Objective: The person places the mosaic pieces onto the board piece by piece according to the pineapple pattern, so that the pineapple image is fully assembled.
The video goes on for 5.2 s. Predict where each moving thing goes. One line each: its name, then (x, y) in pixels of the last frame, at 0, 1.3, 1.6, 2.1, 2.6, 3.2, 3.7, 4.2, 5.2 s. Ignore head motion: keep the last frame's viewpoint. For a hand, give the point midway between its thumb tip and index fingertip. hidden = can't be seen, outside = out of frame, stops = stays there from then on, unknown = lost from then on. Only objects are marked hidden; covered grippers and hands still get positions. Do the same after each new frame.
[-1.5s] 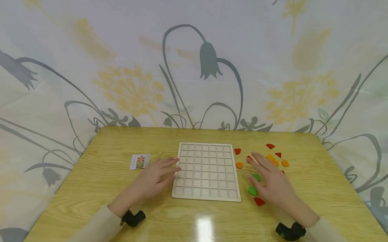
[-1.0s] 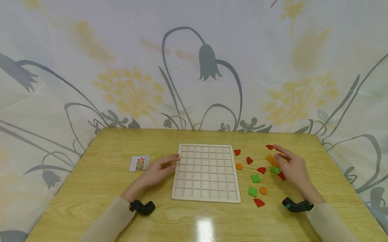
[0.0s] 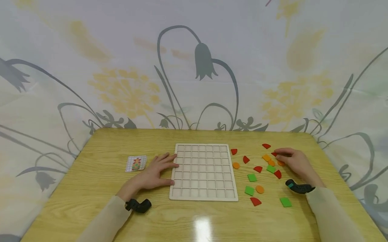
small red triangle piece: (275, 154) (246, 147) (223, 151) (204, 152) (203, 153) stops
right hand: (276, 152) (247, 146) (224, 150) (205, 151) (203, 153) (203, 154) (210, 148) (256, 150) (267, 158)

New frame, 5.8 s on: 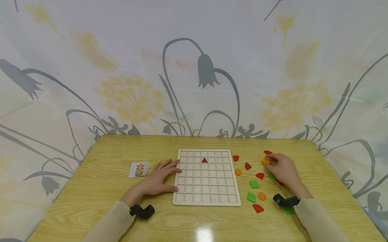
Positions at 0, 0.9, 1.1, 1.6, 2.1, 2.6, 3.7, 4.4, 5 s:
orange square piece: (266, 161) (216, 163) (210, 164) (205, 166) stops
right hand: (266, 161) (217, 164) (211, 165) (207, 166) (208, 166) (208, 166) (239, 154) stops

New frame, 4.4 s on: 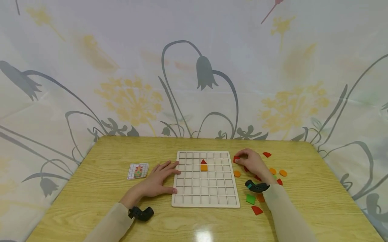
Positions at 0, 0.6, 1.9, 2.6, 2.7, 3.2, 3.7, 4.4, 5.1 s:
red quarter-circle piece: (236, 160) (237, 159) (219, 161) (213, 165) (212, 165) stops
right hand: (236, 158) (238, 157) (218, 160) (215, 164) (215, 165) (212, 166) (213, 163) (236, 156) (246, 164)

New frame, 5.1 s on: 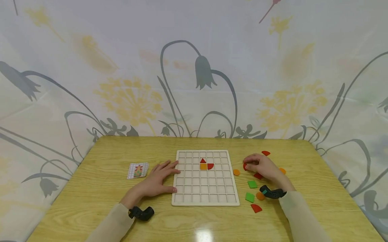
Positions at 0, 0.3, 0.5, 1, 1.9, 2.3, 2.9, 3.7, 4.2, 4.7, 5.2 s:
red quarter-circle piece: (246, 166) (244, 166) (245, 165) (244, 163) (213, 162) (199, 163) (196, 165) stops
right hand: (245, 163) (245, 164) (245, 164) (246, 162) (214, 159) (200, 161) (197, 163) (195, 166) (199, 160) (221, 153) (242, 162)

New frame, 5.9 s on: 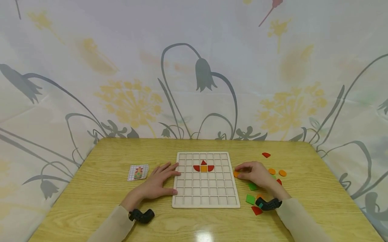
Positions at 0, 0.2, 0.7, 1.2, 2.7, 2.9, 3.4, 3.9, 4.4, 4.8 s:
orange circle piece: (236, 174) (236, 174) (241, 172) (241, 170) (205, 175) stops
right hand: (237, 171) (236, 172) (240, 169) (240, 165) (207, 177) (207, 176) (207, 175) (211, 170) (239, 163) (267, 159)

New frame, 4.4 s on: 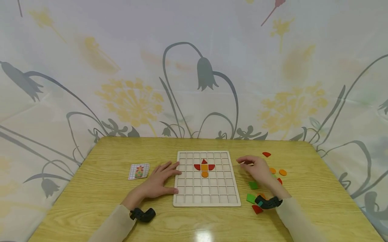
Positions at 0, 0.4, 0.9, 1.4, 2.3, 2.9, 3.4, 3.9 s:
red quarter-circle piece: (267, 155) (267, 155) (266, 155) (267, 156) (246, 157) (222, 167) (214, 174) (213, 175)
right hand: (240, 162) (267, 158) (268, 154) (268, 157) (246, 157) (222, 168) (214, 175) (215, 175)

